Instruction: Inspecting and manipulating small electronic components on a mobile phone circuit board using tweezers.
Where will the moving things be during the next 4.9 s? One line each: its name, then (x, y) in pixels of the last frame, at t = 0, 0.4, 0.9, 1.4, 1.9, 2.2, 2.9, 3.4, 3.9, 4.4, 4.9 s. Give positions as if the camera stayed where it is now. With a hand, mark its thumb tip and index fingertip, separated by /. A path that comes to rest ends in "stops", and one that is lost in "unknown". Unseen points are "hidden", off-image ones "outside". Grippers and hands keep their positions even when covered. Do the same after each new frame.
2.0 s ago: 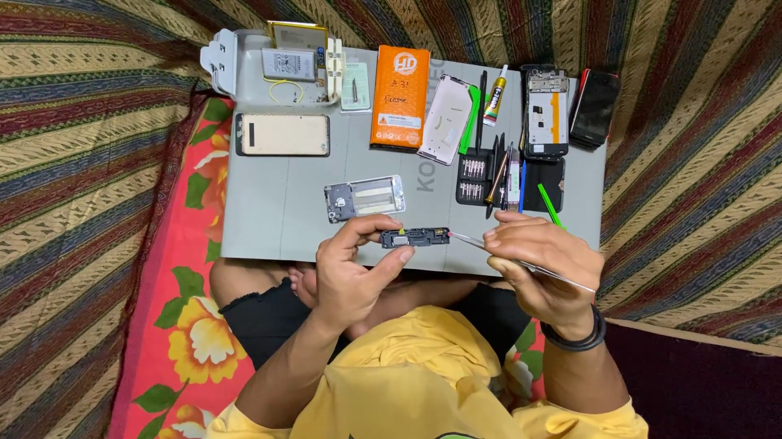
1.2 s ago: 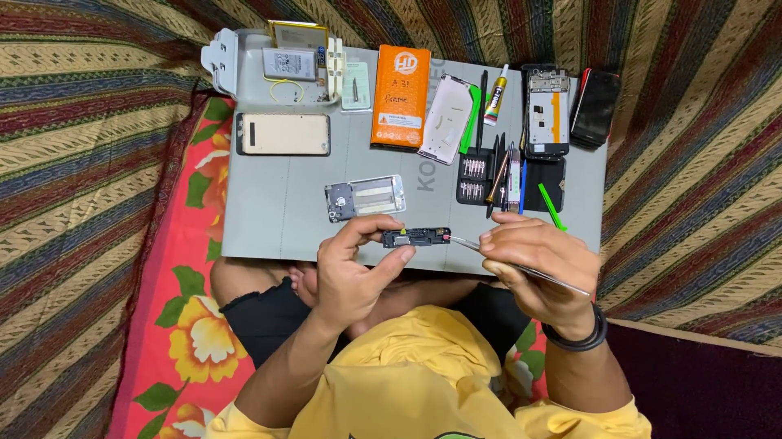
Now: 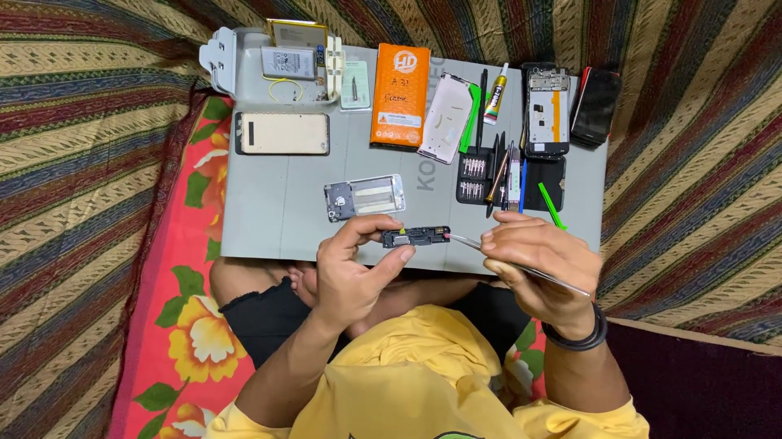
black phone speaker board module: (415, 237) (416, 237) (417, 237) (418, 237) (418, 239) (416, 237) (407, 228) (411, 234) (412, 236) (401, 227) (402, 227)
left hand: (414, 251)/(398, 226) (414, 251)/(399, 227) (413, 251)/(399, 227) (416, 251)/(402, 227) (415, 254)/(401, 226) (412, 253)/(398, 226) (405, 244)/(390, 220) (408, 250)/(393, 226) (410, 250)/(394, 226) (397, 242)/(382, 218) (399, 241)/(383, 218)

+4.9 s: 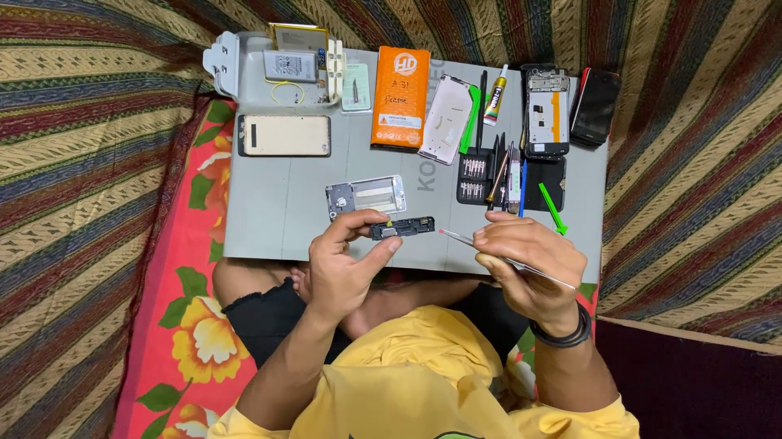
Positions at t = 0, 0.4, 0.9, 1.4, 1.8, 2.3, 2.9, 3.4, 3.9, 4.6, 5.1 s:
black phone speaker board module: (402, 228) (400, 227) (397, 224) (397, 222) (396, 221) (394, 221) (396, 221) (397, 223) (395, 223) (398, 214) (398, 212)
left hand: (400, 242)/(383, 219) (399, 242)/(383, 217) (394, 239)/(378, 215) (393, 238)/(378, 214) (395, 236)/(378, 212) (391, 236)/(375, 212) (393, 237)/(378, 214) (393, 238)/(378, 215) (393, 238)/(377, 214) (396, 225)/(393, 221) (391, 223)/(394, 219)

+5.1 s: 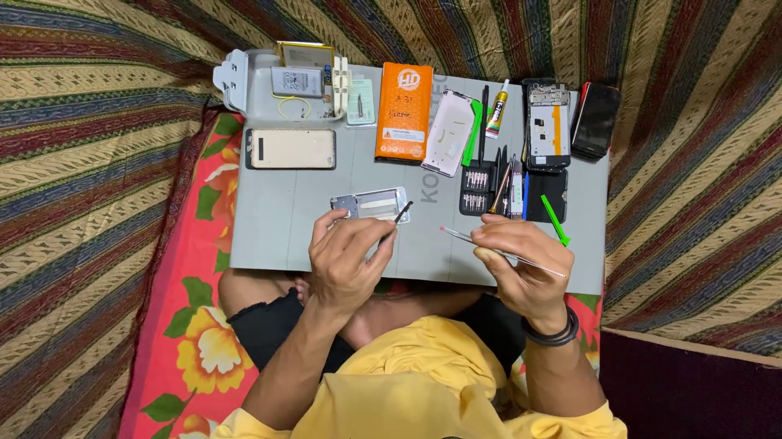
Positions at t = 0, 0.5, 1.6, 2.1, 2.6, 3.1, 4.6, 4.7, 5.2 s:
black phone speaker board module: (398, 218) (398, 223) (380, 209) (386, 213) (388, 215) (392, 228) (429, 258) stops
metal tweezers: (503, 251) (504, 250) (502, 249) (501, 250) (501, 250) (500, 249) (472, 283) stops
tiny red component: (442, 228) (442, 227) (441, 225) (440, 226) (440, 227) (440, 226) (412, 260) stops
left hand: (391, 229)/(394, 225) (387, 233)/(396, 233) (371, 218)/(369, 211) (371, 220)/(376, 214) (377, 221)/(370, 207) (383, 232)/(366, 206) (426, 272)/(422, 245) stops
right hand: (477, 243)/(477, 242) (477, 244)/(477, 241) (476, 244)/(476, 242) (474, 244)/(475, 241) (475, 243)/(475, 242) (473, 243)/(475, 241) (449, 281)/(443, 273) stops

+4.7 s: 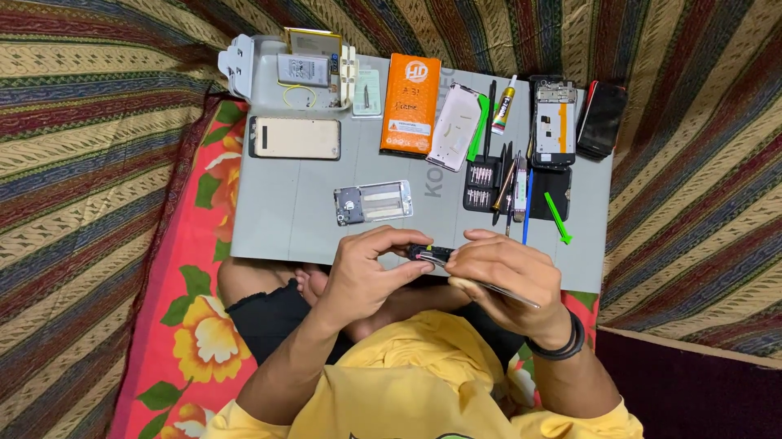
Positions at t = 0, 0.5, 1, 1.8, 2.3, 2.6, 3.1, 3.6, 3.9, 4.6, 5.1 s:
black phone speaker board module: (435, 255) (435, 253) (436, 248) (431, 265) (431, 263) (431, 262) (436, 241) (428, 234) stops
left hand: (430, 268)/(427, 241) (431, 266)/(429, 241) (426, 261)/(426, 237) (428, 280)/(433, 245) (428, 277)/(426, 243) (428, 276)/(423, 243) (430, 258)/(416, 238) (425, 248)/(409, 239) stops
right hand: (457, 278)/(449, 271) (453, 276)/(446, 268) (454, 274)/(451, 268) (459, 275)/(453, 271) (455, 276)/(450, 272) (455, 276)/(449, 271) (457, 272)/(452, 266) (450, 265)/(446, 262) (446, 268)/(442, 265) (442, 267)/(439, 264) (449, 265)/(444, 264)

